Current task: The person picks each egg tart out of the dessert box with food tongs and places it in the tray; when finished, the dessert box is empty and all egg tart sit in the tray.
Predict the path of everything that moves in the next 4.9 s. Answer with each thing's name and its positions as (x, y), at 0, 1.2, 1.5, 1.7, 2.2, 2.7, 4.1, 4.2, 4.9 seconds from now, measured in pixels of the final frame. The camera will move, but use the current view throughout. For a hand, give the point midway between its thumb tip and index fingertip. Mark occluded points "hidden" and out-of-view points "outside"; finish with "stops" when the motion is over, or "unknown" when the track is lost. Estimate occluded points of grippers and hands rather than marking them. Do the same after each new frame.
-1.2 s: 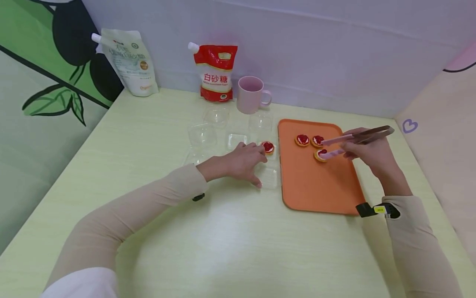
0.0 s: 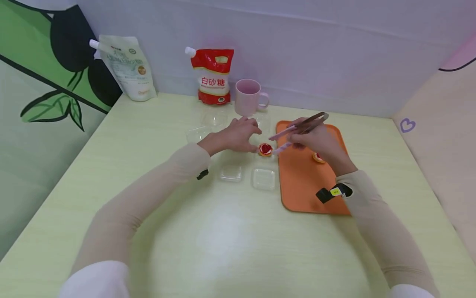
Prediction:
metal food tongs with pink tips: (297, 132) (281, 132) (281, 131) (288, 130) (324, 132) (329, 139) (335, 136) (337, 135) (319, 127)
egg tart with red topping: (266, 150) (264, 148) (263, 147) (268, 146) (299, 145) (304, 154) stops
right hand: (281, 134) (267, 135) (266, 135) (271, 134) (305, 134) (310, 141) (315, 137) (317, 136) (321, 130)

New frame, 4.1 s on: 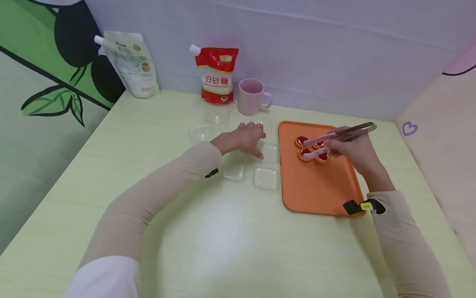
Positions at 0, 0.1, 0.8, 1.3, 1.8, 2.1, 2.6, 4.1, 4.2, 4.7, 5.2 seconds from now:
metal food tongs with pink tips: (339, 138) (341, 137) (324, 128) (326, 130) (348, 132) (367, 143) (372, 156) (374, 164) stops
right hand: (319, 138) (320, 137) (326, 131) (319, 133) (339, 130) (357, 140) (362, 155) (368, 169) (369, 169) (369, 167) (378, 135)

